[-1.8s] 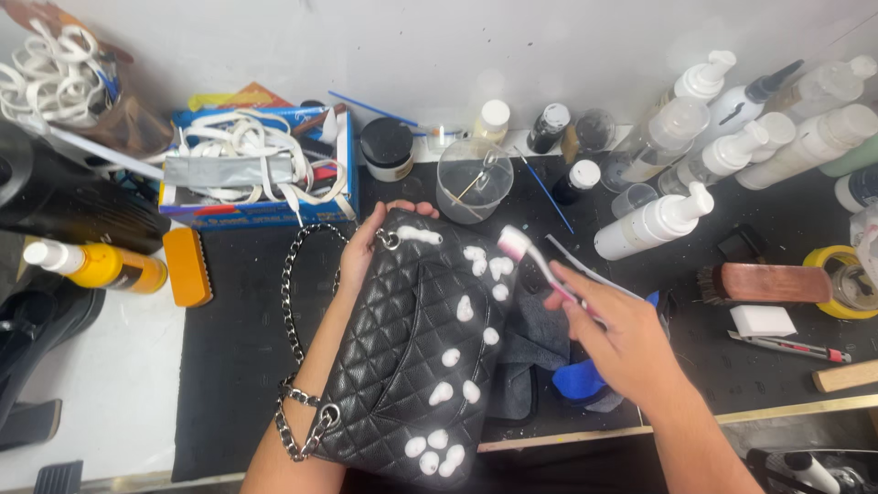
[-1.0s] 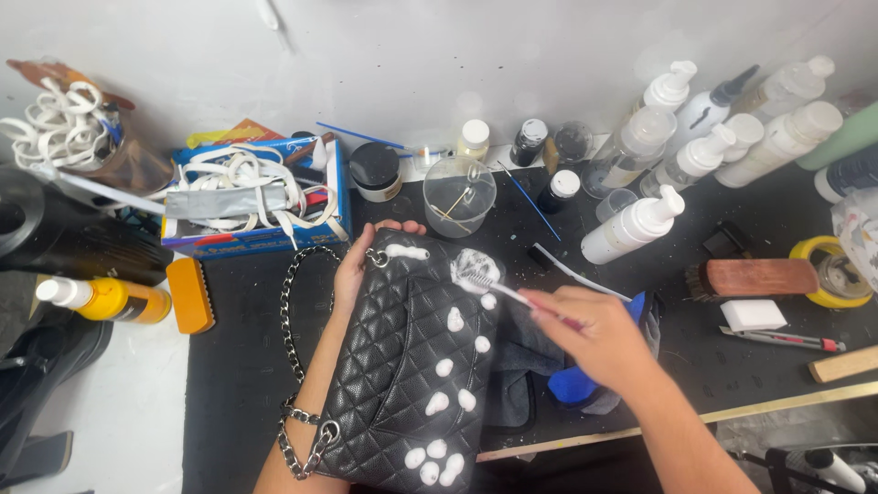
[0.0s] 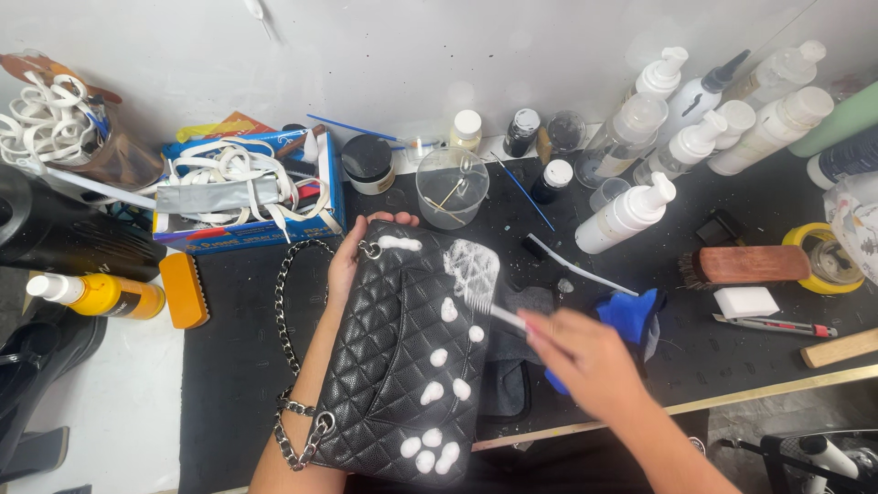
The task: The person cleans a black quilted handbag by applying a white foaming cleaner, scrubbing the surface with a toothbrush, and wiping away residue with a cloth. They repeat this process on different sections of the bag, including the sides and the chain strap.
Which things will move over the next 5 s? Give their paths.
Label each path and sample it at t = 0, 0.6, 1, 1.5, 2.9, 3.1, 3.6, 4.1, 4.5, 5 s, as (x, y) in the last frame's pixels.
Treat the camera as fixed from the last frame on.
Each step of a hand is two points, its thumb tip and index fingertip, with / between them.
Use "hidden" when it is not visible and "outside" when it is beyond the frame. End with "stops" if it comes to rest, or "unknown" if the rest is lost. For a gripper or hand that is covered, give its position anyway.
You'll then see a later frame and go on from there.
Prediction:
pink and white toothbrush: (525, 327) (511, 379) (504, 426) (518, 418) (494, 280) (488, 274) (492, 324) (506, 306) (502, 347) (486, 361)
right hand: (534, 342)/(522, 312) (527, 395)/(510, 367) (525, 438)/(505, 409) (532, 441)/(513, 409) (505, 298)/(493, 271) (499, 290)/(486, 262) (505, 342)/(490, 311) (519, 332)/(511, 304) (515, 374)/(502, 341) (504, 380)/(487, 352)

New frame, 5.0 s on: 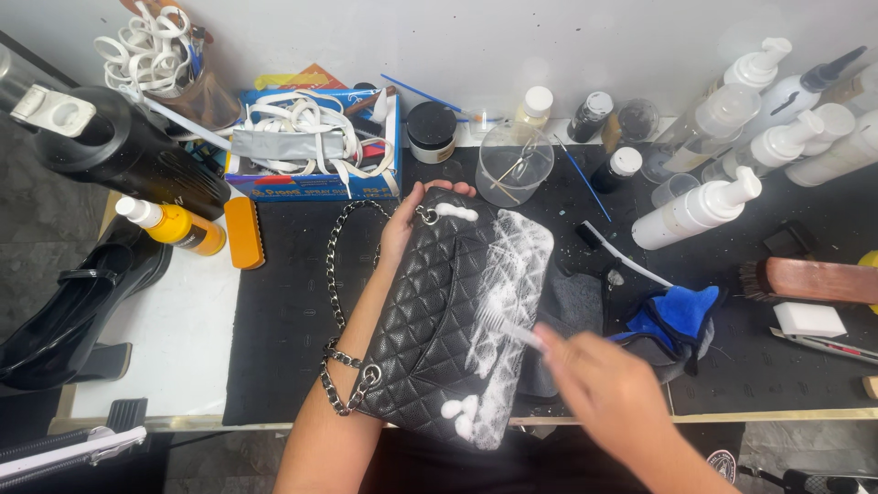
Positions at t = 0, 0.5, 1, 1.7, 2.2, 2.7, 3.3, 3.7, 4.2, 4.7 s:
pink and white toothbrush: (538, 342) (526, 407) (506, 429) (516, 433) (526, 375) (552, 305) (558, 247) (583, 276) (524, 318) (546, 328)
right hand: (554, 362)/(540, 332) (548, 418)/(535, 389) (538, 439)/(506, 406) (542, 435)/(516, 405) (542, 405)/(531, 369) (565, 331)/(555, 300) (567, 268)/(559, 237) (590, 300)/(588, 268) (540, 335)/(522, 301) (563, 354)/(548, 318)

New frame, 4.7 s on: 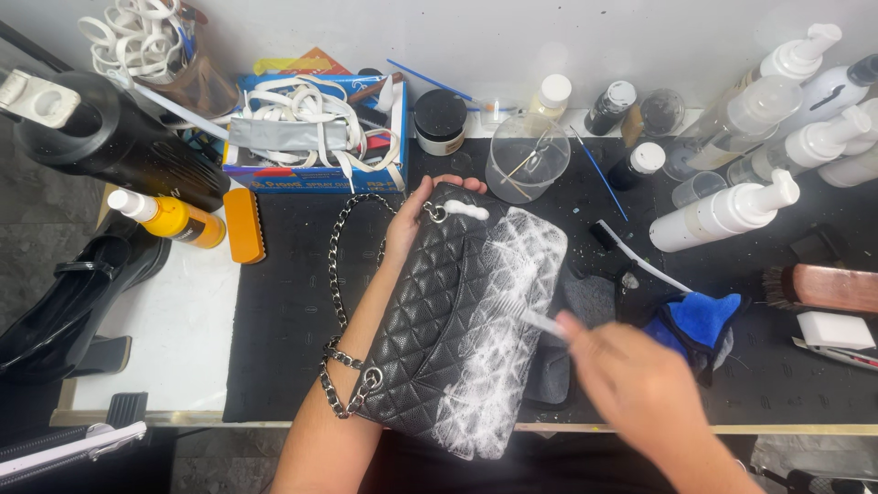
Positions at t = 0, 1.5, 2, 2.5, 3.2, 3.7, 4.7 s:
pink and white toothbrush: (560, 331) (559, 400) (502, 435) (499, 429) (512, 436) (575, 377) (581, 254)
right hand: (577, 358)/(562, 320) (580, 423)/(562, 392) (548, 452)/(518, 412) (550, 449)/(512, 408) (543, 436)/(524, 404) (585, 389)/(573, 366) (588, 278)/(582, 243)

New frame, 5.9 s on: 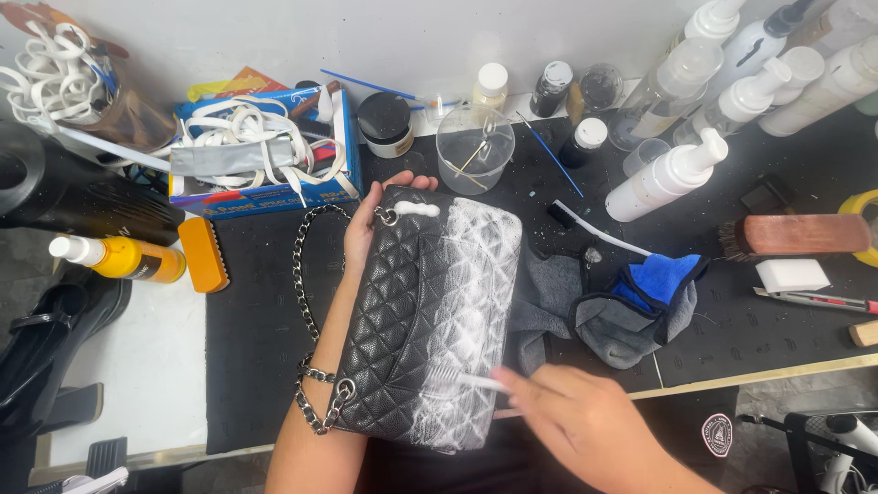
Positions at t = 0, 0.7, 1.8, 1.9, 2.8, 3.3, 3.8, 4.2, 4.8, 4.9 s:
black quilted handbag with chain strap: (429, 318) (423, 315) (419, 329) (424, 330) (414, 327) (416, 328) stops
pink and white toothbrush: (498, 386) (563, 192) (525, 211) stops
blue and gray microfiber cloth: (641, 307) (641, 307) (416, 216) (385, 197) (444, 218) (477, 243) (516, 285) (466, 262) (438, 350) (430, 373)
left hand: (373, 181)/(412, 175) (373, 178)/(412, 173) (381, 199)/(411, 185) (402, 221)/(395, 190) (365, 182)/(411, 164) (366, 180)/(413, 167) stops
right hand: (515, 412)/(493, 373) (568, 224)/(574, 173) (433, 244)/(423, 198) (397, 248)/(373, 212) (456, 269)/(425, 234) (492, 295)/(464, 265) (536, 311)/(518, 281) (487, 274)/(477, 237) (449, 385)/(423, 335) (444, 408)/(411, 359)

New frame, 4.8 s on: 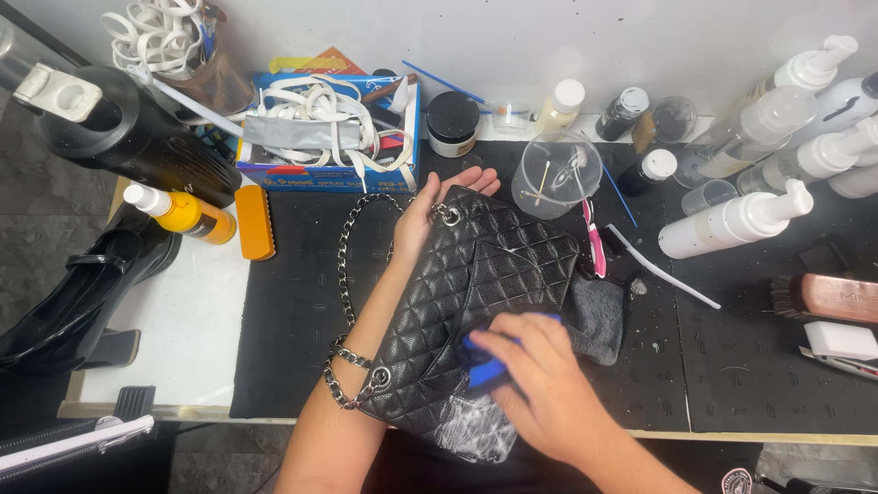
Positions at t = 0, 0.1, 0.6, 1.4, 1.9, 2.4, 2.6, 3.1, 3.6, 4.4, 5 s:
blue and gray microfiber cloth: (501, 354) (490, 375) (473, 437) (480, 437) (491, 423) (496, 246) (534, 272) (538, 329) (487, 337) (726, 329) (726, 329)
white foam pump bottle: (731, 222) (731, 222) (731, 222) (731, 222) (731, 222) (731, 222) (731, 222) (731, 222) (731, 222) (731, 222) (558, 283)
right hand: (499, 390)/(481, 336) (492, 412)/(467, 358) (481, 488)/(450, 446) (478, 468)/(473, 441) (492, 452)/(488, 435) (489, 271)/(495, 244) (525, 304)/(533, 281) (529, 351)/(538, 327) (490, 363)/(491, 337) (731, 254)/(825, 219) (557, 311)/(523, 224)

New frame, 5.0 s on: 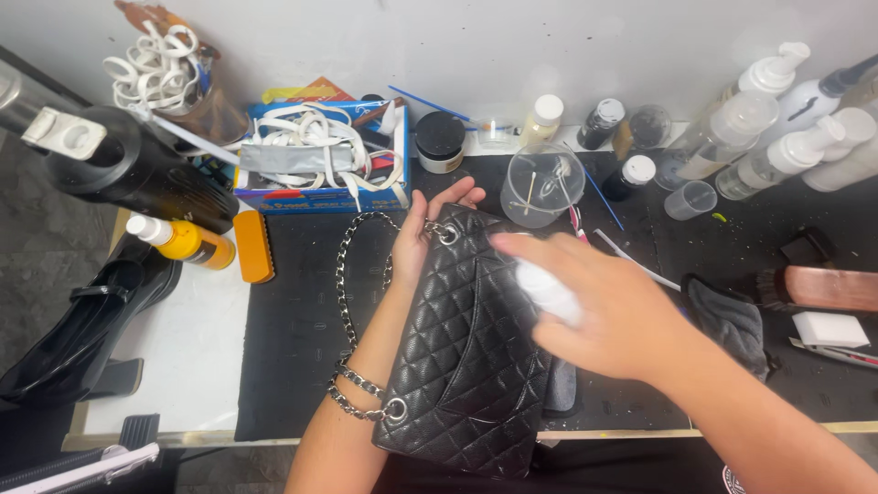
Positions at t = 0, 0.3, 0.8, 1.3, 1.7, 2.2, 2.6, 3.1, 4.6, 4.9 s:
white foam pump bottle: (549, 291) (484, 257) (487, 271) (476, 322) (456, 398) (435, 445) (504, 445) (501, 452) (492, 287) (476, 283)
right hand: (550, 318)/(513, 236) (488, 282)/(450, 217) (488, 301)/(455, 236) (477, 348)/(434, 274) (468, 441)/(412, 376) (444, 471)/(391, 439) (506, 489)/(457, 438) (505, 488)/(457, 445) (492, 313)/(459, 249) (478, 308)/(441, 243)

